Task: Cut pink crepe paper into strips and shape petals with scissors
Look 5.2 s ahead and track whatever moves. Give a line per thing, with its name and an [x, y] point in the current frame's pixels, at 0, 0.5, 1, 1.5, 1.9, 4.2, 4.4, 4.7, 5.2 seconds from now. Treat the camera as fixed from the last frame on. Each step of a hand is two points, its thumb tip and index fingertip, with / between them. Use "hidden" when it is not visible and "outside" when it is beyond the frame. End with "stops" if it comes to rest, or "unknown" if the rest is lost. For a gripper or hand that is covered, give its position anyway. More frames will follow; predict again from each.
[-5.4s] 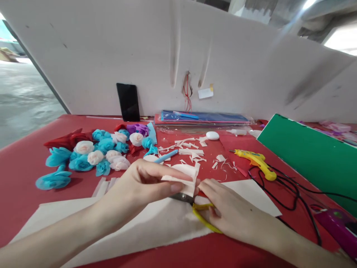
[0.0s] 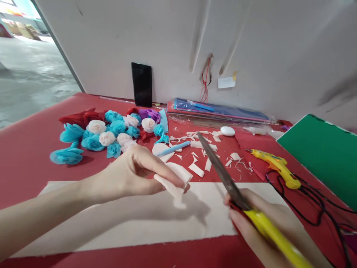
scissors with yellow and red handles: [243, 207] [213, 205] [239, 239] [230, 232] hidden [223, 196] stops
folded pale pink crepe paper piece: [175, 183] [204, 177] [219, 203] [223, 208] [225, 217] [220, 225] [224, 225] stops
left hand: [172, 183]/[188, 187] [202, 186]/[219, 186] [226, 217]/[262, 220] [210, 206]/[239, 222] [212, 210]/[237, 228] unknown
right hand: [224, 213]/[217, 209] [215, 206]/[212, 206] [229, 221]/[233, 260] [224, 227]/[224, 252] [231, 229]/[226, 260] [230, 231]/[233, 262] [227, 233]/[226, 255] [227, 230]/[226, 254] [227, 233]/[223, 255]

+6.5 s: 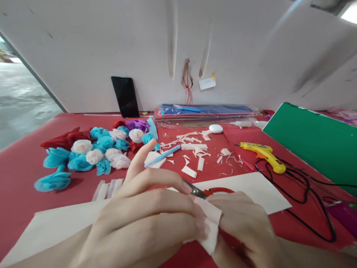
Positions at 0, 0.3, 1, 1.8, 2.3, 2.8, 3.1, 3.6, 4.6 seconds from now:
scissors with yellow and red handles: [204, 194] [206, 193] [207, 197] [206, 191] [206, 193] [203, 193] [201, 191] [210, 229] [206, 227]
folded pale pink crepe paper piece: [206, 223] [204, 225] [205, 220] [202, 215] [199, 235] [199, 228] [196, 218] [190, 194] [192, 202]
left hand: [177, 219]/[200, 233] [182, 221]/[202, 233] [182, 206]/[198, 214] [198, 202]/[200, 216] [186, 226]/[211, 246] [188, 220]/[231, 226] [187, 212]/[228, 214] [188, 196]/[205, 193] [193, 214]/[208, 210]
right hand: [214, 229]/[216, 251] [214, 226]/[211, 247] [214, 229]/[208, 249] [207, 221]/[215, 249] [212, 223]/[204, 250] [212, 213]/[205, 248] [209, 208]/[206, 242] [195, 198]/[192, 220] [202, 206]/[198, 230]

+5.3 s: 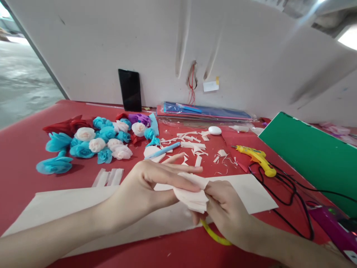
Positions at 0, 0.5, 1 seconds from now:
scissors with yellow and red handles: [203, 220] [205, 223] [197, 194]
folded pale pink crepe paper piece: [192, 192] [191, 188] [184, 168]
left hand: [193, 196]/[206, 192] [191, 185]/[206, 189] [182, 174]/[191, 167]
right hand: [196, 195]/[197, 219] [193, 193]/[190, 213] [209, 201]/[199, 191]

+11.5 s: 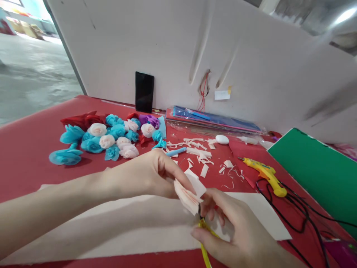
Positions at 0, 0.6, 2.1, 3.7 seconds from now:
scissors with yellow and red handles: [202, 219] [199, 225] [202, 216] [203, 205]
folded pale pink crepe paper piece: [190, 194] [192, 201] [216, 207] [220, 233]
left hand: [185, 199]/[200, 197] [183, 206]/[199, 153] [185, 195]/[201, 203] [186, 220]/[196, 227]
right hand: [199, 226]/[200, 215] [192, 211]/[197, 221] [206, 209]/[194, 198] [217, 229]/[205, 209]

